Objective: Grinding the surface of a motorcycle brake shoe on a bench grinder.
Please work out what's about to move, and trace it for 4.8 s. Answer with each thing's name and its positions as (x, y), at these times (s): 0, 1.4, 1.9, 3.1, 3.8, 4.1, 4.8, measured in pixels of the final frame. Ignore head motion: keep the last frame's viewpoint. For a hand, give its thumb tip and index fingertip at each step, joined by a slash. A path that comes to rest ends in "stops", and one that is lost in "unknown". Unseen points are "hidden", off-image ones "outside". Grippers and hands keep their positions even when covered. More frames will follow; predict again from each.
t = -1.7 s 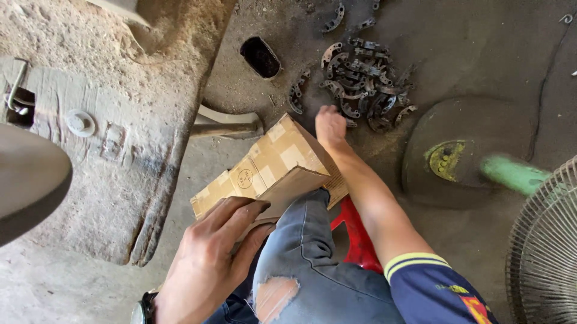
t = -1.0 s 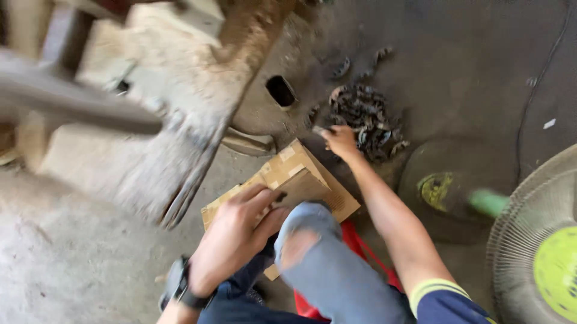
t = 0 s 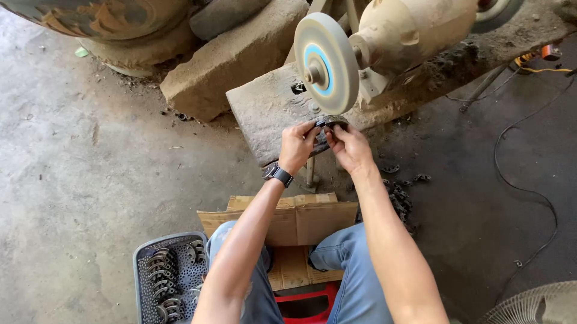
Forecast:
curved metal brake shoe: (332, 121) (319, 115) (325, 118) (319, 117) (312, 114) (320, 119) (318, 117)
left hand: (318, 128)/(316, 123) (308, 122)/(308, 115) (319, 121)/(319, 116) (312, 127)/(311, 119) (303, 126)/(301, 119) (310, 129)/(309, 122) (313, 126)/(310, 119)
right hand: (337, 125)/(333, 118) (328, 120)/(324, 115) (339, 121)/(336, 117) (331, 117)/(329, 111) (322, 115)/(319, 110) (331, 122)/(328, 117) (333, 118)/(330, 114)

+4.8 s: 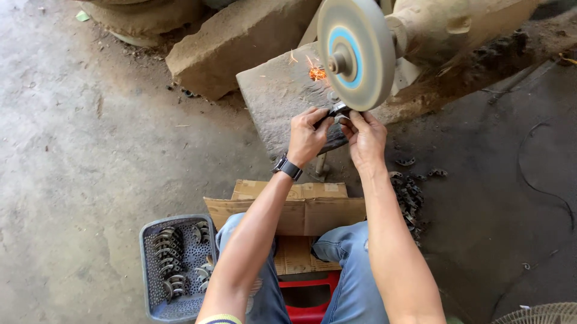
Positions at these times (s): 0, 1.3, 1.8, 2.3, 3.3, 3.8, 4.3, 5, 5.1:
left hand: (332, 119)/(330, 111) (330, 125)/(327, 121) (336, 120)/(334, 114) (318, 129)/(320, 123) (321, 124)/(320, 116) (319, 126)/(318, 120) (318, 123)/(317, 115) stops
right hand: (354, 110)/(351, 105) (350, 112)/(347, 104) (359, 108)/(356, 102) (340, 115)/(338, 108) (342, 109)/(339, 103) (340, 112)/(336, 106) (340, 111)/(335, 105) (344, 112)/(338, 108) (339, 112)/(334, 107)

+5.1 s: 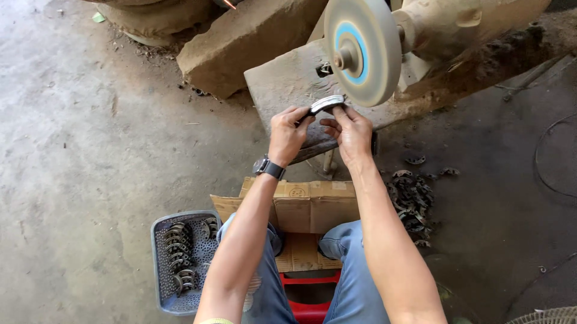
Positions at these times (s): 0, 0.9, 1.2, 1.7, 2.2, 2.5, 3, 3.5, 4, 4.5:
curved metal brake shoe: (326, 103) (324, 100) (322, 103) (324, 104) (324, 101) (329, 106) (326, 105) (349, 112) (350, 106) (334, 106)
left hand: (313, 117)/(311, 109) (313, 119)/(311, 111) (314, 118)/(311, 111) (314, 120)/(311, 114) (311, 118)/(308, 111) (318, 118)/(317, 111) (308, 115)/(308, 106) (338, 109)/(339, 110) (337, 109)/(339, 111) (327, 121)/(327, 126)
right hand: (336, 107)/(331, 103) (334, 104)/(329, 100) (336, 104)/(332, 100) (336, 107)/(332, 102) (336, 104)/(330, 101) (342, 109)/(337, 104) (333, 111)/(328, 105) (363, 117)/(354, 117) (363, 110)/(357, 110) (346, 105)/(340, 104)

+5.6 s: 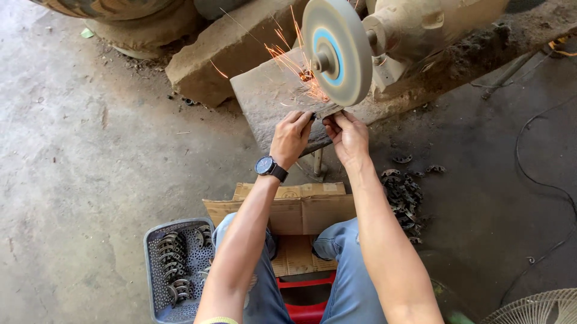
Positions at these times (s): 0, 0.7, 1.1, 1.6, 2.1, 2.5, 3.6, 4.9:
curved metal brake shoe: (326, 112) (260, 185) (234, 260) (237, 254) (154, 277) (191, 272) hidden hidden
left hand: (312, 122)/(313, 112) (277, 190)/(273, 176) (268, 246)/(262, 231) (275, 249)/(269, 230) (210, 270)/(204, 262) (211, 268)/(207, 270) (222, 213)/(221, 198) (369, 233)/(373, 220)
right hand: (337, 111)/(333, 107) (280, 149)/(274, 154) (272, 201)/(267, 200) (275, 201)/(270, 202) (214, 221)/(210, 218) (176, 231)/(172, 228) (306, 179)/(303, 173) (387, 194)/(402, 190)

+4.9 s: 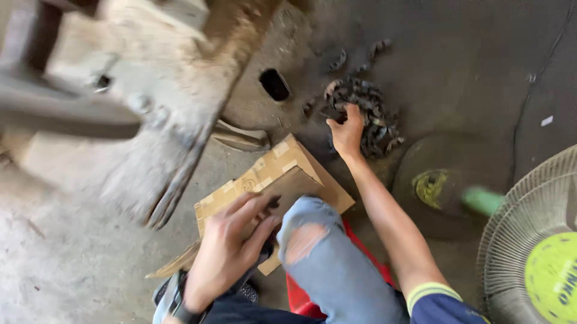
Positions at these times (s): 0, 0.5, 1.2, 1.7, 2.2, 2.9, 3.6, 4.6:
curved metal brake shoe: (335, 112) (206, 158) (154, 119) (154, 116) (151, 120) (151, 124) (150, 130) (148, 130)
left hand: (273, 221)/(274, 200) (205, 183)/(207, 170) (145, 139)/(141, 132) (146, 132)/(138, 124) (148, 134)/(141, 129) (151, 142)/(143, 136) (147, 153)/(138, 145) (139, 148)/(130, 139)
right hand: (328, 119)/(339, 106) (215, 167)/(203, 127) (180, 103)/(173, 102) (181, 99)/(175, 96) (174, 100)/(168, 97) (161, 107)/(158, 104) (165, 127)/(157, 126) (167, 112)/(163, 111)

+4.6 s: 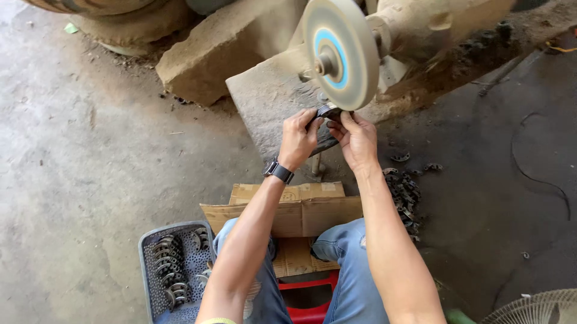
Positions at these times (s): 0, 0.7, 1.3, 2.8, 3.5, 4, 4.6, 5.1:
curved metal brake shoe: (328, 112) (319, 111) (323, 110) (317, 108) stops
left hand: (321, 119)/(319, 111) (308, 125)/(306, 119) (314, 125)/(310, 125) (305, 123)/(304, 117) (309, 123)/(305, 124) (306, 121)/(301, 121) (305, 122)/(303, 122) (305, 120)/(303, 117)
right hand: (345, 111)/(338, 108) (331, 113)/(325, 110) (337, 110)/(331, 104) (329, 111)/(323, 107) (332, 108)/(326, 104) (328, 107)/(323, 103) stops

